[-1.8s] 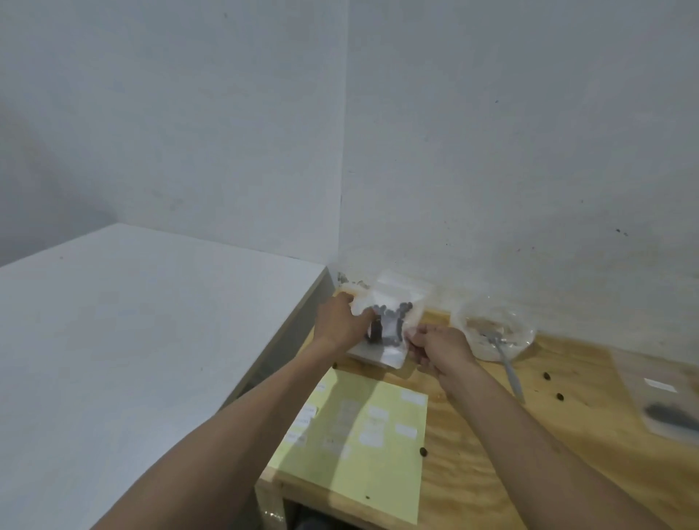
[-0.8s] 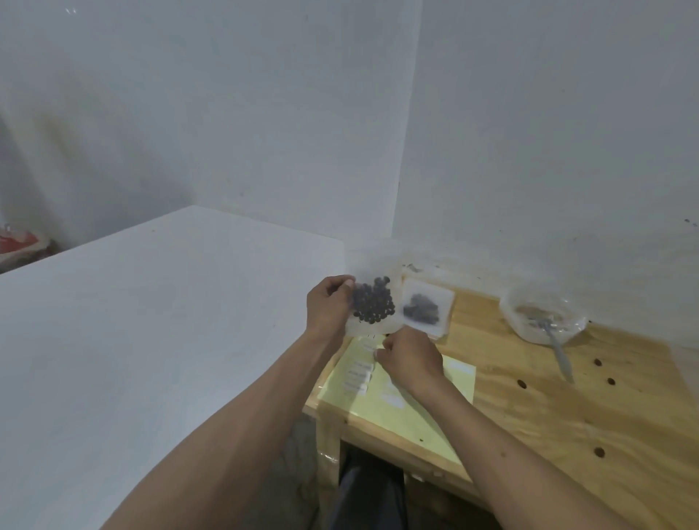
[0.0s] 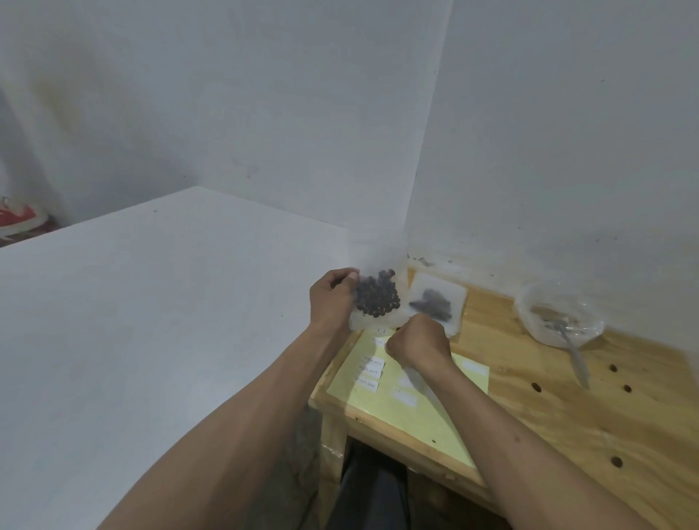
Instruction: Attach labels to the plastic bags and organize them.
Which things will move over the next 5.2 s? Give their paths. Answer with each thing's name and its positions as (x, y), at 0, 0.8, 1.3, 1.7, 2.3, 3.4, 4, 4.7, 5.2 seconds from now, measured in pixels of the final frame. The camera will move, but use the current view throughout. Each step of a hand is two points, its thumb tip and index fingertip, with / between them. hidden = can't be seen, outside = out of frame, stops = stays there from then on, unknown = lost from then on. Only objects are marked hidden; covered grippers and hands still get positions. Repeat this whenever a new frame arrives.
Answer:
clear plastic bag of coffee beans: (378, 284) (380, 286) (390, 287) (452, 290) (494, 297) (532, 316) outside outside outside
small white label: (381, 343) (382, 338) (406, 313) (457, 264) (497, 266) (541, 288) outside outside outside
left hand: (354, 277)/(358, 272) (356, 278)/(361, 273) (371, 276)/(374, 269) (435, 268)/(438, 262) (481, 266)/(481, 270) (533, 285)/(524, 290) (698, 355)/(660, 305) outside outside/(685, 343)
right hand: (410, 349)/(411, 342) (393, 336)/(405, 343) (415, 309)/(411, 309) (470, 260)/(471, 260) (512, 260)/(513, 263) (557, 283)/(548, 299) outside outside outside

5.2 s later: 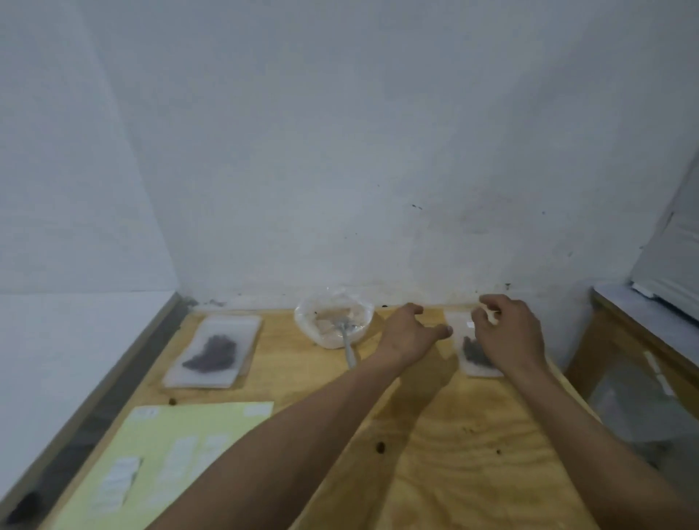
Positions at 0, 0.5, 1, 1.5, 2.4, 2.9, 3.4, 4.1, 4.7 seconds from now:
clear plastic bag of coffee beans: (215, 351) (215, 351) (213, 352) (195, 342) (91, 377) (111, 371) (189, 358) (217, 359) (227, 363)
small white label: (126, 464) (126, 464) (126, 464) (126, 464) (122, 470) (132, 382) (188, 320) (221, 320) (223, 327)
left hand: (454, 324)/(420, 307) (223, 327)/(204, 316) (198, 356)/(177, 345) (171, 356)/(169, 351) (69, 386)/(71, 382) (82, 359)/(93, 360) (166, 337)/(175, 328) (204, 323)/(210, 329) (225, 326)/(231, 332)
right hand: (478, 310)/(481, 300) (244, 330)/(255, 323) (222, 358)/(243, 342) (220, 342)/(227, 337) (137, 460)/(149, 465) (146, 378)/(165, 397) (197, 317)/(206, 324) (231, 312)/(249, 319) (227, 313)/(246, 319)

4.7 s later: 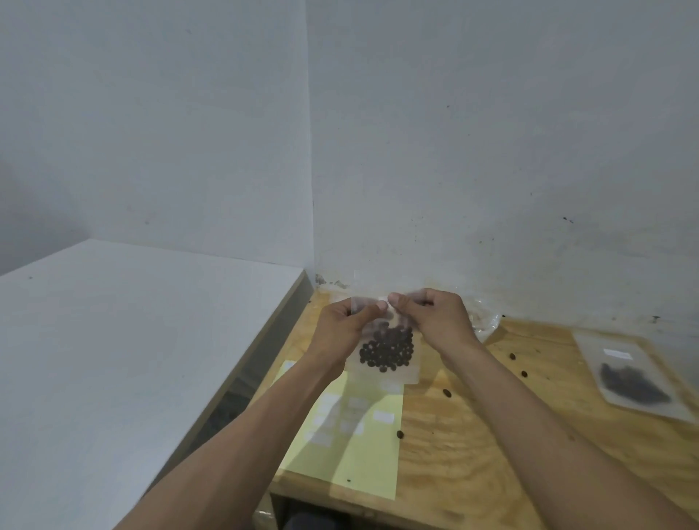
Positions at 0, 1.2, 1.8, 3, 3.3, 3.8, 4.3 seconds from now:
clear plastic bag of coffee beans: (387, 338) (637, 381) (649, 401) (637, 398) stops
clear plastic bag of coffee beans: (354, 324) (354, 324) (354, 324) (353, 328) (352, 320) (317, 308) (282, 329)
small white label: (383, 305) (632, 347) (644, 370) (637, 371) stops
left hand: (384, 305)/(384, 312) (611, 391)/(598, 385) (641, 417)/(611, 399) (335, 331)/(318, 330) (334, 328)/(321, 316) (301, 315)/(301, 316) (266, 338)/(267, 337)
right hand: (389, 294)/(398, 303) (683, 379)/(676, 364) (685, 399)/(675, 386) (372, 336)/(383, 354) (369, 335)/(373, 342) (351, 328)/(353, 335) (283, 415)/(308, 418)

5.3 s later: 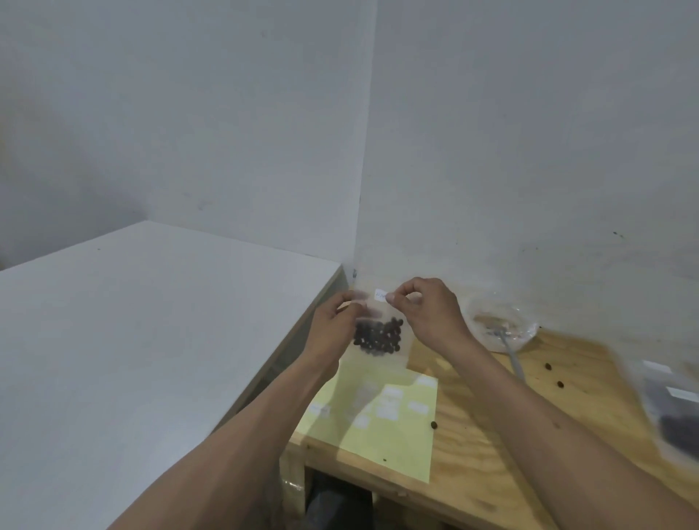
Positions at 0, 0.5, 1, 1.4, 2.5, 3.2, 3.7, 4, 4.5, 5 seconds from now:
clear plastic bag of coffee beans: (380, 326) (398, 332) (410, 341) (449, 326) (680, 449) (688, 451) stops
clear plastic bag of coffee beans: (388, 319) (388, 319) (388, 319) (388, 319) (388, 319) (388, 319) (388, 319) (386, 315) (377, 300) (343, 300)
small white label: (381, 295) (397, 300) (412, 310) (454, 299) (690, 420) (685, 417) stops
left hand: (363, 307)/(368, 300) (400, 297)/(395, 305) (409, 309)/(410, 312) (432, 314)/(427, 303) (679, 450)/(662, 435) (595, 347)/(569, 326) (373, 315)/(366, 318) (365, 320)/(358, 319) (363, 299)/(360, 300) (327, 304)/(327, 304)
right hand: (386, 293)/(393, 301) (402, 297)/(407, 307) (417, 306)/(437, 316) (478, 317)/(477, 318) outside (630, 346)/(635, 337) (420, 323)/(424, 330) (411, 332)/(415, 332) (403, 321)/(402, 311) (333, 391)/(354, 398)

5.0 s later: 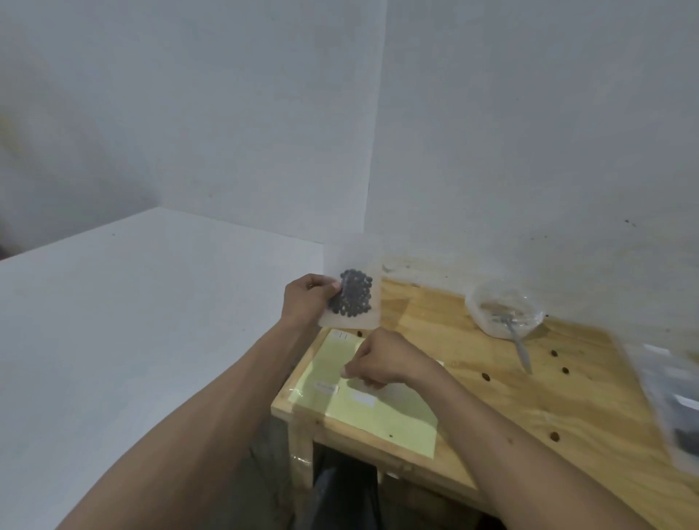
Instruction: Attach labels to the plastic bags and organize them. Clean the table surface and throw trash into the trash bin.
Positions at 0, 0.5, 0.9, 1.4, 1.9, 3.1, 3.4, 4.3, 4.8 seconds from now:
clear plastic bag of coffee beans: (352, 284) (345, 287) (352, 296) (409, 305) (425, 311) (525, 327) (654, 382) outside outside
small white label: (325, 389) (327, 386) (366, 317) (415, 276) (429, 283) (526, 297) (647, 349) outside outside
left hand: (336, 287)/(336, 288) (330, 290)/(330, 291) (341, 302)/(343, 288) (396, 283)/(401, 284) (415, 283)/(421, 286) (496, 306)/(494, 305) (599, 355)/(609, 363) (688, 398)/(658, 393) (501, 300)/(475, 278)
right hand: (342, 371)/(362, 378) (336, 376)/(348, 389) (376, 316)/(379, 318) (424, 274)/(424, 276) (439, 278)/(438, 283) (552, 315)/(551, 312) (687, 372)/(689, 362) outside (604, 339)/(608, 335)

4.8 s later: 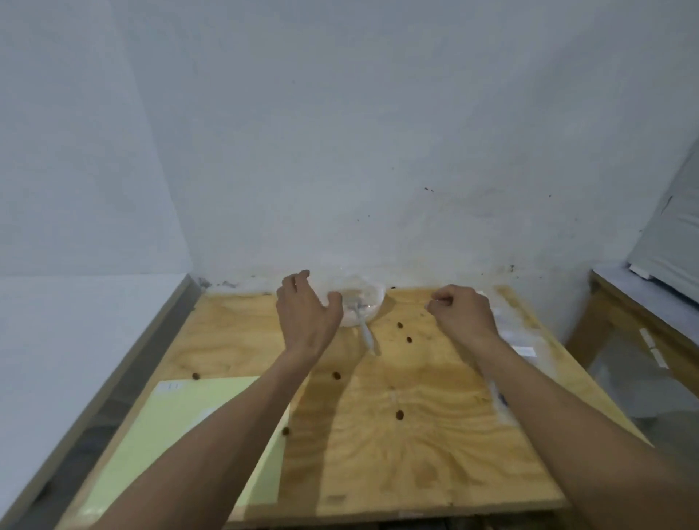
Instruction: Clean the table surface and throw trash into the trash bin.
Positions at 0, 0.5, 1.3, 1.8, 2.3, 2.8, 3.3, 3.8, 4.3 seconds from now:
left hand: (332, 293)/(307, 276) (300, 316)/(296, 324) (299, 321)/(298, 314) (302, 319)/(296, 311) (303, 322)/(295, 308) (323, 319)/(308, 303) (324, 322)/(309, 304) (324, 336)/(309, 313) (324, 336)/(309, 314)
right hand: (428, 302)/(432, 296) (395, 292)/(402, 301) (397, 284)/(399, 284) (400, 288)/(394, 290) (401, 296)/(397, 298) (398, 335)/(394, 329) (409, 311)/(415, 324) (402, 330)/(407, 334) (326, 379)/(330, 373)

